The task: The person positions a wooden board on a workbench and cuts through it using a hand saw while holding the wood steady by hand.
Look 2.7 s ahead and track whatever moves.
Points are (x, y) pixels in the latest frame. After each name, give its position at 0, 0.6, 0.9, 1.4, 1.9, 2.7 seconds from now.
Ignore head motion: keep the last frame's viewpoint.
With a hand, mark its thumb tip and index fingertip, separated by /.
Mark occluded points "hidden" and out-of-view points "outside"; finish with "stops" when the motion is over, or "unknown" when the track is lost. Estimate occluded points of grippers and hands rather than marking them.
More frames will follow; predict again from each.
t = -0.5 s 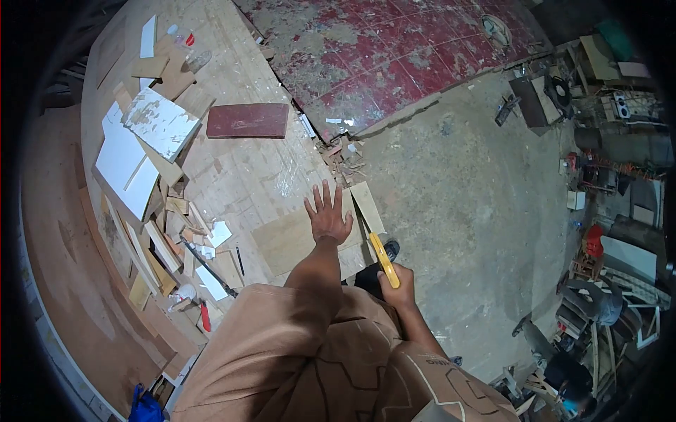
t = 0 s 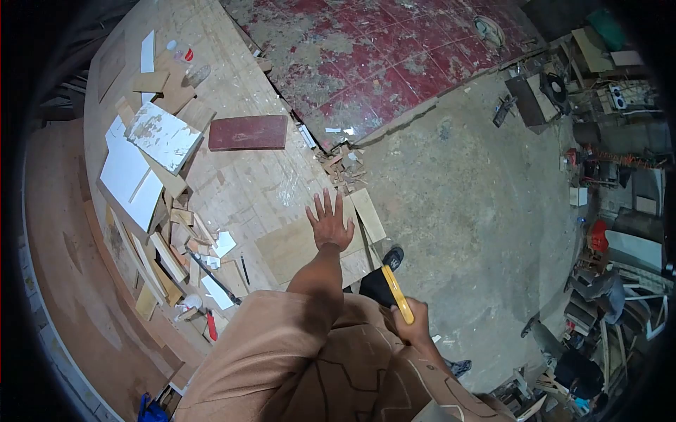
hand saw with yellow handle: (390, 279) (397, 288) (385, 260) (387, 264) (397, 288) (377, 255)
right hand: (391, 305)/(398, 307) (397, 315)/(403, 317) (387, 289)/(393, 291) (390, 291)/(396, 295) (397, 316)/(401, 320) (377, 279)/(384, 280)

